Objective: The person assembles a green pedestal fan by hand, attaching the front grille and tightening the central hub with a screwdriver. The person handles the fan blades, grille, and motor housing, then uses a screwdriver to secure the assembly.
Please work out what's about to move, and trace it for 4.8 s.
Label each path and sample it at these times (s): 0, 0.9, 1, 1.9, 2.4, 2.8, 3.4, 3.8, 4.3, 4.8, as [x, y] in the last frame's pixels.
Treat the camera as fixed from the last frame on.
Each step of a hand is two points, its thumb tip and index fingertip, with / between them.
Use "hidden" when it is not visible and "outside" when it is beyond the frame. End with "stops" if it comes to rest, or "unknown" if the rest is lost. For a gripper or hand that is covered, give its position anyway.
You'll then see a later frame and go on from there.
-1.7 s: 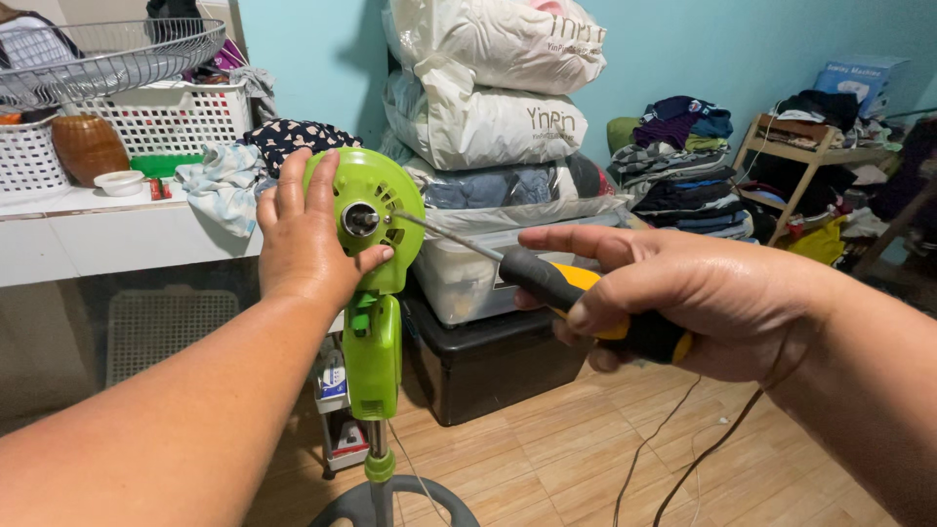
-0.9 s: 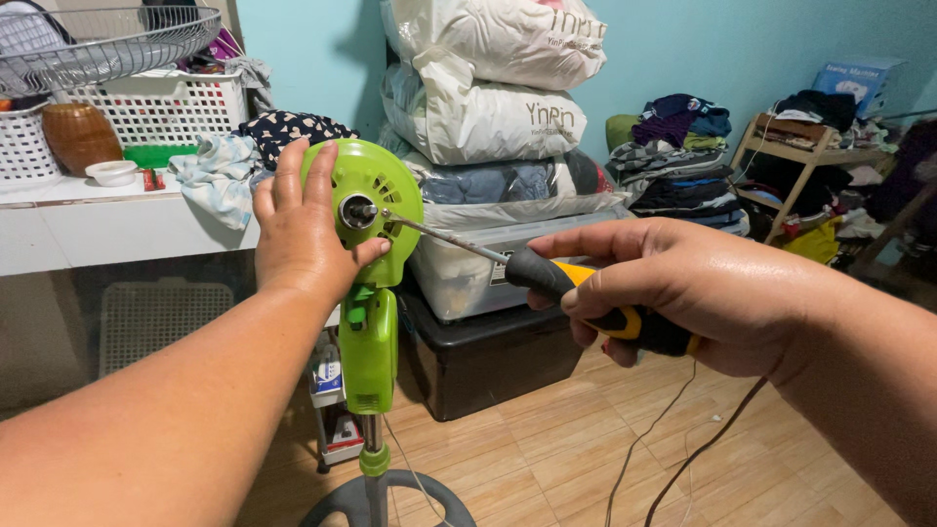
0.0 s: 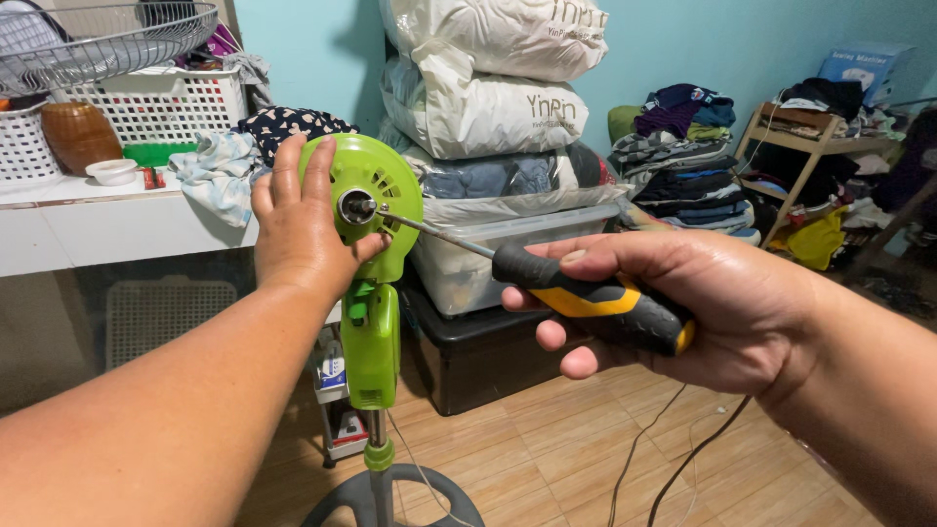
black and yellow screwdriver: [539, 275] [534, 269] [533, 268] [533, 271] [532, 273] [524, 280] [536, 264] [535, 290] [538, 240] [536, 201]
left hand: [381, 249]/[328, 141] [381, 251]/[327, 142] [381, 249]/[327, 143] [383, 248]/[328, 141] [383, 249]/[328, 141] [383, 248]/[328, 141] [384, 248]/[329, 142] [384, 245]/[328, 142] [384, 246]/[327, 142] [380, 232]/[302, 130]
right hand: [570, 253]/[515, 270] [561, 234]/[509, 261] [562, 232]/[510, 260] [562, 237]/[508, 263] [559, 237]/[506, 268] [549, 247]/[492, 278] [565, 240]/[551, 251] [559, 272]/[539, 287] [573, 287]/[563, 232] [549, 229]/[528, 178]

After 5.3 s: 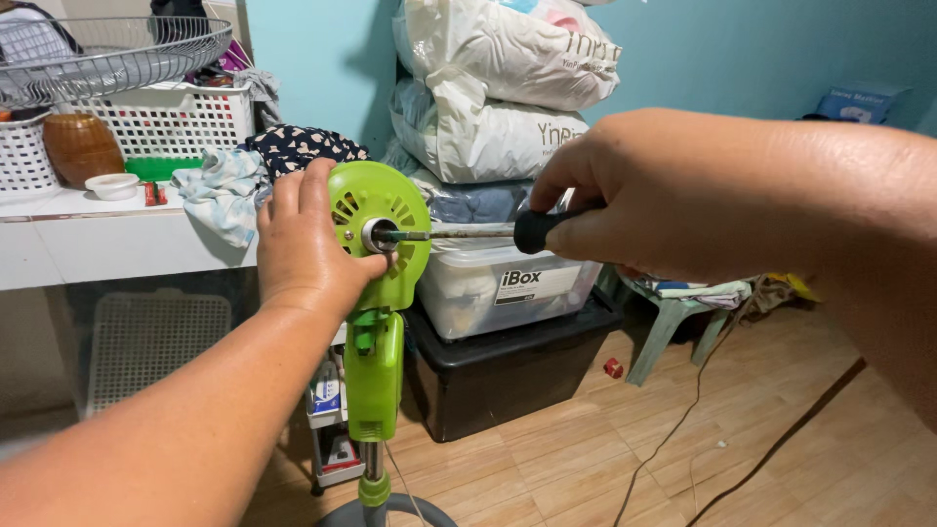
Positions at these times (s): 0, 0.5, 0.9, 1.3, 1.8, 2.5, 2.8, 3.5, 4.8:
black and yellow screwdriver: [550, 231] [573, 232] [574, 275] [571, 297] [557, 302] [536, 345] [538, 323] [548, 309] [559, 231]
right hand: [572, 246]/[558, 220] [581, 225]/[574, 216] [604, 243]/[558, 268] [607, 271]/[559, 286] [591, 272]/[555, 291] [545, 322]/[513, 307] [540, 289]/[513, 332] [523, 337]/[486, 270] [564, 249]/[528, 227]

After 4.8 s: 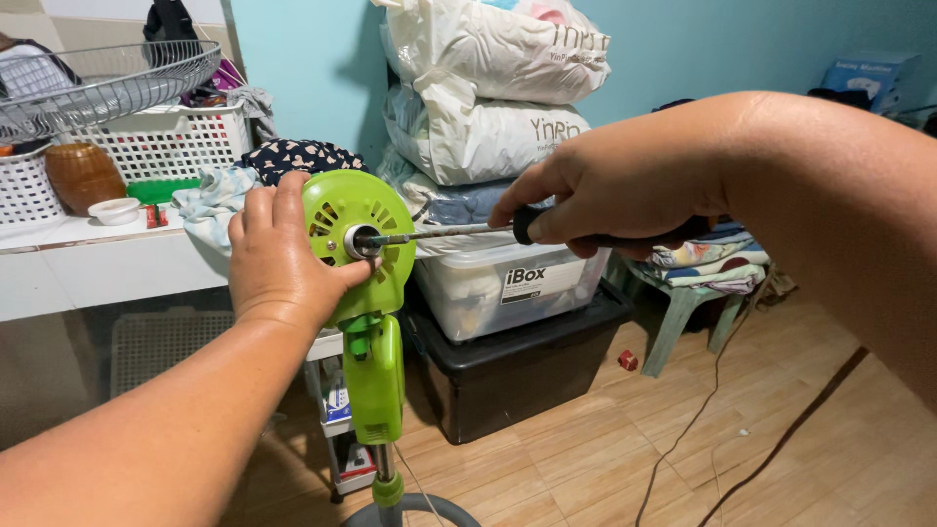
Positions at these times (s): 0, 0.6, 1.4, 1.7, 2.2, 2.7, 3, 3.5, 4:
black and yellow screwdriver: [539, 225] [547, 228] [533, 200] [542, 214] [558, 186] [509, 212] [529, 230] [569, 175] [475, 230]
left hand: [364, 270]/[302, 178] [361, 269]/[296, 176] [360, 265]/[293, 174] [360, 264]/[292, 175] [371, 276]/[303, 182] [360, 282]/[295, 184] [357, 285]/[295, 188] [350, 290]/[291, 220] [330, 273]/[282, 266]
right hand: [544, 243]/[509, 224] [550, 250]/[511, 226] [528, 221]/[488, 213] [537, 225]/[504, 211] [564, 193]/[504, 174] [529, 276]/[494, 188] [555, 302]/[533, 210] [619, 191]/[623, 138] [529, 232]/[517, 187]

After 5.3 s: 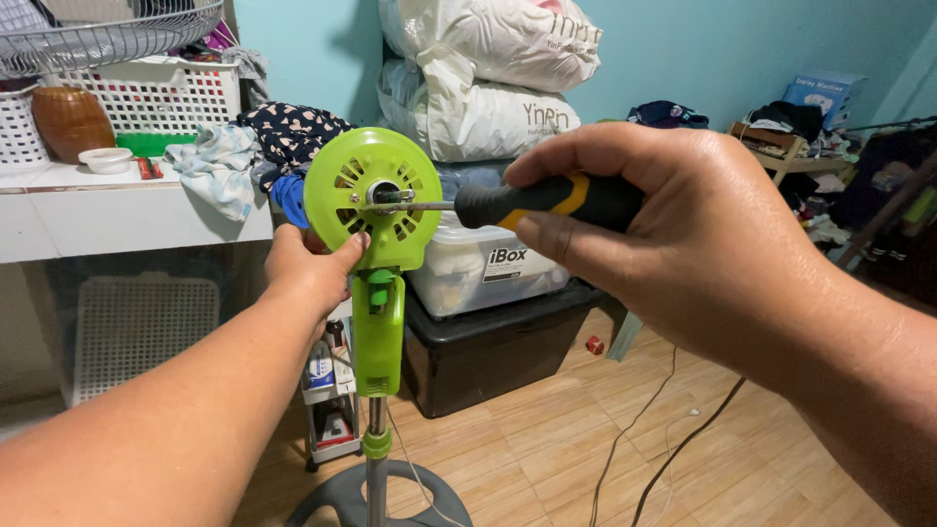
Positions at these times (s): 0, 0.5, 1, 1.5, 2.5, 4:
black and yellow screwdriver: [504, 203] [501, 197] [498, 194] [499, 195] [506, 184] [466, 200]
left hand: [365, 238]/[330, 245] [367, 237]/[330, 247] [367, 239]/[330, 247] [364, 238]/[325, 248] [383, 236]/[362, 133] [378, 229]/[348, 128]
right hand: [526, 236]/[523, 195] [523, 219]/[519, 185] [527, 210]/[524, 177] [531, 200]/[524, 171] [533, 195]/[533, 165] [484, 213]/[524, 170]

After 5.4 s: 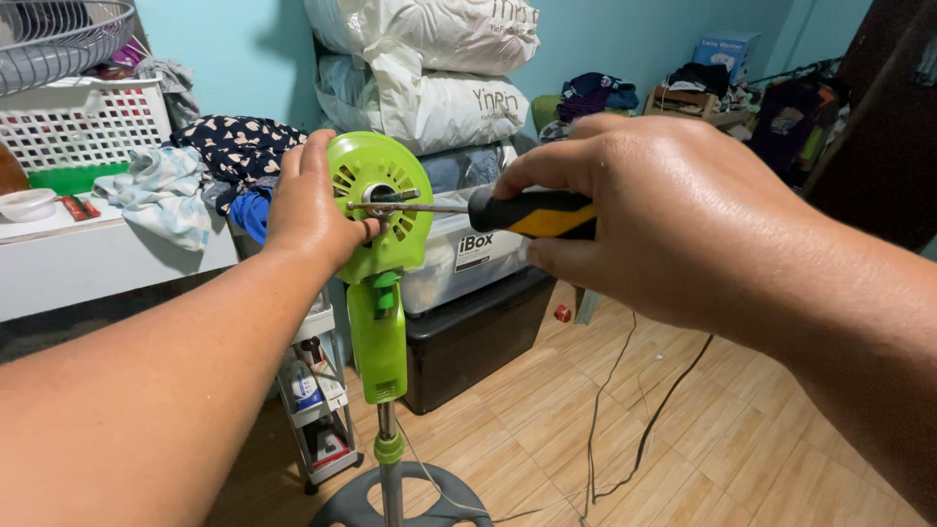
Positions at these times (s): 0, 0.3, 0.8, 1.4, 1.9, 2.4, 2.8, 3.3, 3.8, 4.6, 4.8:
black and yellow screwdriver: [504, 209] [520, 184] [557, 231] [555, 207] [551, 208] [549, 207] [553, 209] [550, 212] [543, 203] [500, 200] [513, 206]
right hand: [542, 250]/[520, 190] [549, 187]/[536, 182] [593, 270]/[584, 232] [590, 243]/[571, 200] [582, 241]/[569, 197] [580, 242]/[566, 198] [586, 245]/[571, 203] [581, 249]/[566, 201] [573, 237]/[563, 189] [542, 235]/[522, 197] [547, 248]/[536, 205]

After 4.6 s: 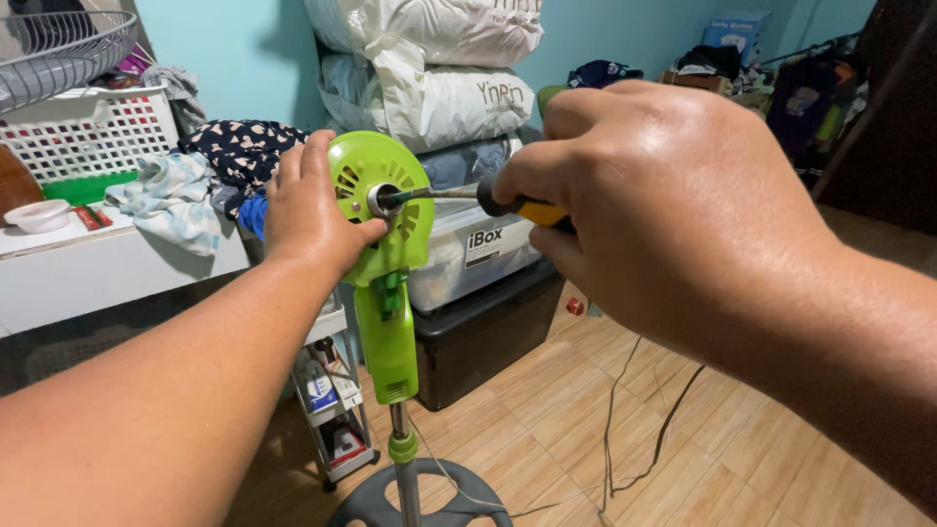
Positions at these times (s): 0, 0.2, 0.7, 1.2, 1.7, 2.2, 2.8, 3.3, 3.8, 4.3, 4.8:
black and yellow screwdriver: [507, 196] [521, 202] [541, 183] [540, 181] [548, 161] [554, 195] [558, 242] [554, 235] [539, 196] [547, 176] [563, 188]
right hand: [552, 231]/[530, 192] [558, 244]/[545, 200] [591, 212]/[576, 163] [579, 221]/[581, 152] [581, 184]/[598, 138] [568, 221]/[585, 165] [571, 258]/[588, 246] [575, 245]/[590, 234] [579, 217]/[602, 174] [560, 168]/[579, 147] [574, 171]/[583, 174]

